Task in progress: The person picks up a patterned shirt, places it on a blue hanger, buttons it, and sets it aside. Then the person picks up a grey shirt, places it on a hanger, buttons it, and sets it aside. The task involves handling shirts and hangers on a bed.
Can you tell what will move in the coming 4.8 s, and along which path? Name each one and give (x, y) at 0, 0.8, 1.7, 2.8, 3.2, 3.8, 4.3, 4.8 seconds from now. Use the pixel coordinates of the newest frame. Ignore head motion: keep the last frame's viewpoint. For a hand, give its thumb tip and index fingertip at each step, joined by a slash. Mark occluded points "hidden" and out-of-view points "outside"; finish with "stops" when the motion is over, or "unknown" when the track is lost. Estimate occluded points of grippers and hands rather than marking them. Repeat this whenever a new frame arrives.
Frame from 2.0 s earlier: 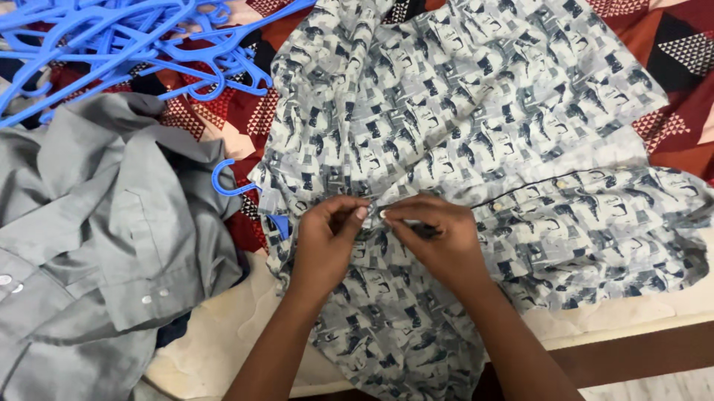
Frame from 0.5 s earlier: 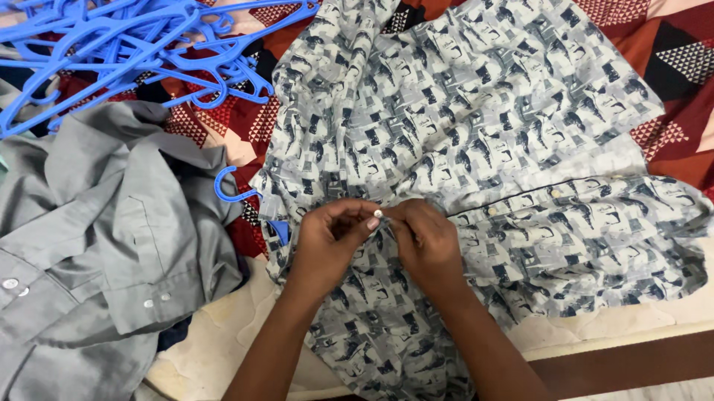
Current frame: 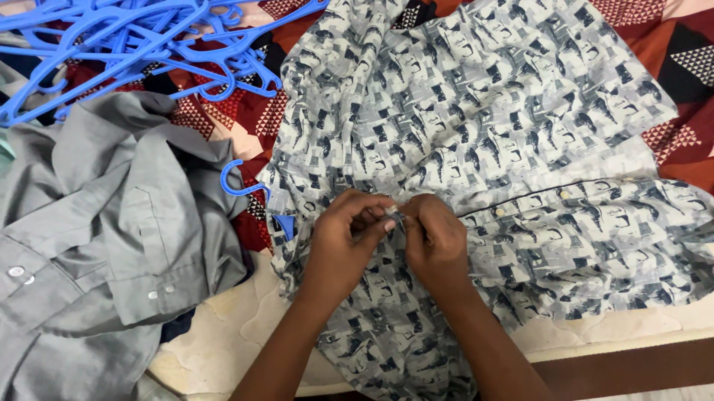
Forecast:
grey and white patterned shirt: (463, 178) (464, 176) (443, 183) (429, 179) (430, 181) (428, 180) (426, 175) (425, 181)
blue plastic hanger: (261, 190) (261, 190) (207, 191) (218, 188) stops
left hand: (393, 225)/(394, 205) (311, 195)/(306, 191) (227, 211)/(192, 174) (421, 187)/(424, 183) (419, 180)/(429, 178) (426, 197)/(425, 184) (423, 201)/(420, 191) (438, 192)/(440, 175)
right hand: (409, 212)/(410, 215) (400, 215)/(408, 222) (431, 246)/(436, 233) (430, 198)/(432, 190) (435, 196)/(431, 186) (443, 189)/(440, 185) (441, 194)/(437, 189) (460, 208)/(466, 199)

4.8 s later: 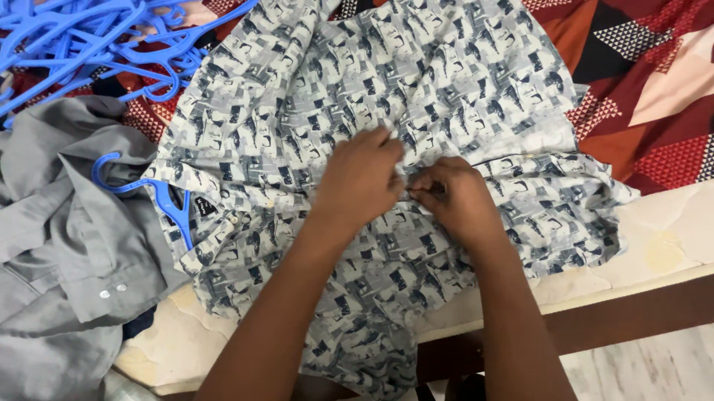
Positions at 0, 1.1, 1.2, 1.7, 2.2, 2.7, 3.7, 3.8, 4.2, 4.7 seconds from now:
grey and white patterned shirt: (379, 173) (370, 175) (371, 175) (369, 177) stops
left hand: (392, 183)/(393, 165) (406, 163)/(410, 157) (400, 160)/(407, 154) (411, 170)/(414, 159) (414, 164)/(415, 158) (410, 193)/(392, 193) (436, 159)/(435, 152) (438, 162)/(436, 155) (431, 156)/(442, 149) (444, 163)/(446, 153)
right hand: (416, 197)/(421, 188) (419, 169)/(418, 159) (421, 168)/(420, 156) (424, 167)/(421, 145) (432, 160)/(434, 158) (464, 178)/(464, 165) (456, 172)/(459, 163) (455, 171)/(456, 162) (457, 167)/(459, 156) (458, 161)/(460, 143)

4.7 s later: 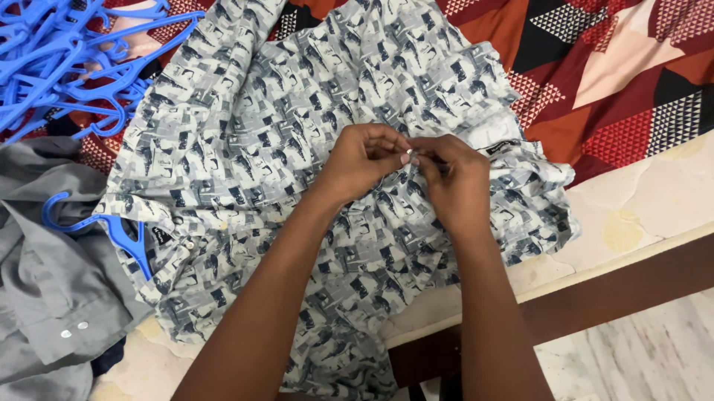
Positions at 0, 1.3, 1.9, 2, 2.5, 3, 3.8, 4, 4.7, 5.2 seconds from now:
left hand: (407, 161)/(408, 150) (438, 166)/(443, 144) (439, 147)/(431, 140) (441, 145)/(439, 139) (437, 141)/(438, 139) (435, 137)/(438, 136) (434, 142)/(436, 137) (433, 140)/(438, 136) (445, 151)/(446, 138) (447, 143)/(451, 132)
right hand: (418, 158)/(417, 141) (459, 172)/(459, 164) (448, 154)/(454, 143) (447, 153)/(452, 145) (449, 147)/(452, 141) (447, 145)/(453, 138) (449, 148)/(449, 135) (451, 146)/(453, 133) (457, 146)/(458, 138) (460, 144)/(463, 134)

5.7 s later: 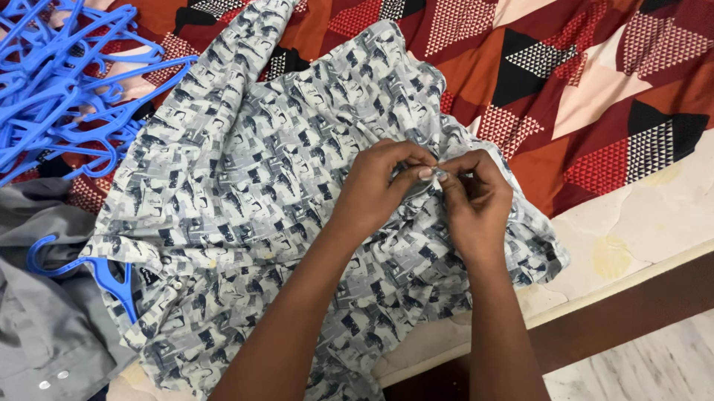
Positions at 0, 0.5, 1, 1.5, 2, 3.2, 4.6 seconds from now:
grey and white patterned shirt: (315, 225) (313, 227) (289, 231) (307, 223) (139, 345) hidden hidden
blue plastic hanger: (99, 267) (99, 267) (24, 281) (98, 288) outside hidden hidden
left hand: (428, 175)/(431, 164) (400, 186)/(392, 186) (103, 275)/(73, 255) (152, 273)/(93, 259) outside unknown
right hand: (441, 173)/(447, 170) (433, 182)/(436, 178) (441, 178)/(468, 147) (302, 290)/(307, 275) outside/(187, 376) unknown

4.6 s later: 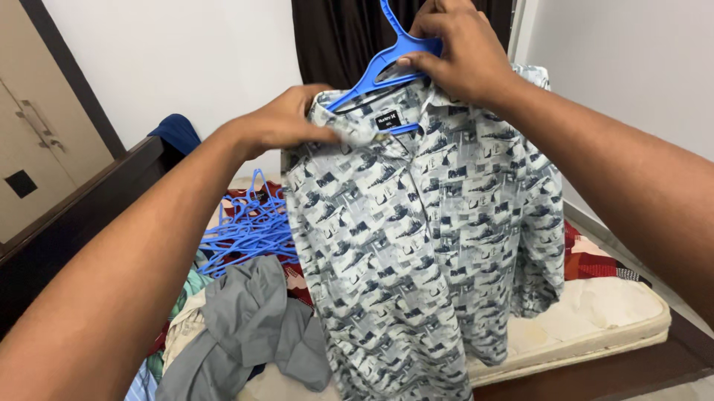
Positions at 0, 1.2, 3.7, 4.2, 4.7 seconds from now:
grey and white patterned shirt: (424, 228) (352, 287) hidden (528, 254) (528, 254)
blue plastic hanger: (396, 61) (333, 39) hidden (467, 207) (467, 207)
plain grey shirt: (245, 329) (245, 329) (245, 329) (245, 329) (256, 339)
left hand: (340, 143)/(347, 106) (312, 55)/(298, 67) (476, 264)/(466, 254) (310, 292)/(308, 266) (248, 330)/(244, 321)
right hand: (400, 64)/(417, 44) (487, 70)/(482, 67) unknown

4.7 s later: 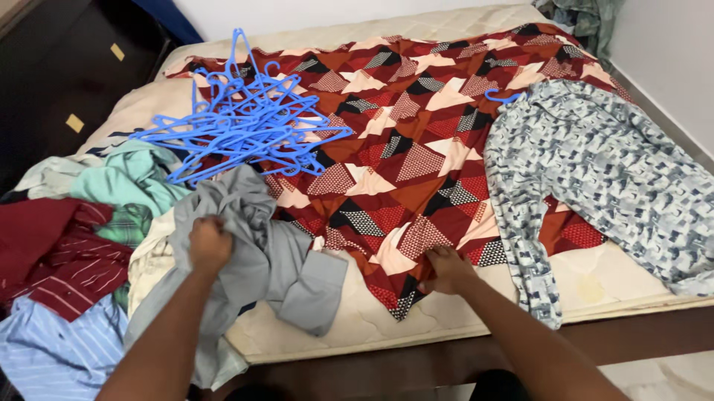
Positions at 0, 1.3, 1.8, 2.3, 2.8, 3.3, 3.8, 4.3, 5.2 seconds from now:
plain grey shirt: (234, 262) (470, 279) (468, 272) (440, 273) (403, 247) (447, 299) (470, 246) (491, 210) (349, 180)
left hand: (226, 234)/(222, 224) (397, 272)/(392, 264) (443, 300)/(419, 281) (442, 218)/(440, 205) (393, 119)/(386, 82) (400, 92)/(379, 94) (366, 109)/(352, 108) (387, 204)/(391, 199) (309, 240)/(298, 219)
right hand: (421, 290)/(427, 250) (503, 155)/(512, 160) (492, 144)/(526, 125) (450, 214)/(430, 189) (437, 129)/(440, 105) (474, 187)/(463, 180) (631, 121)/(657, 82) (512, 36)/outside (275, 166)/(256, 138)

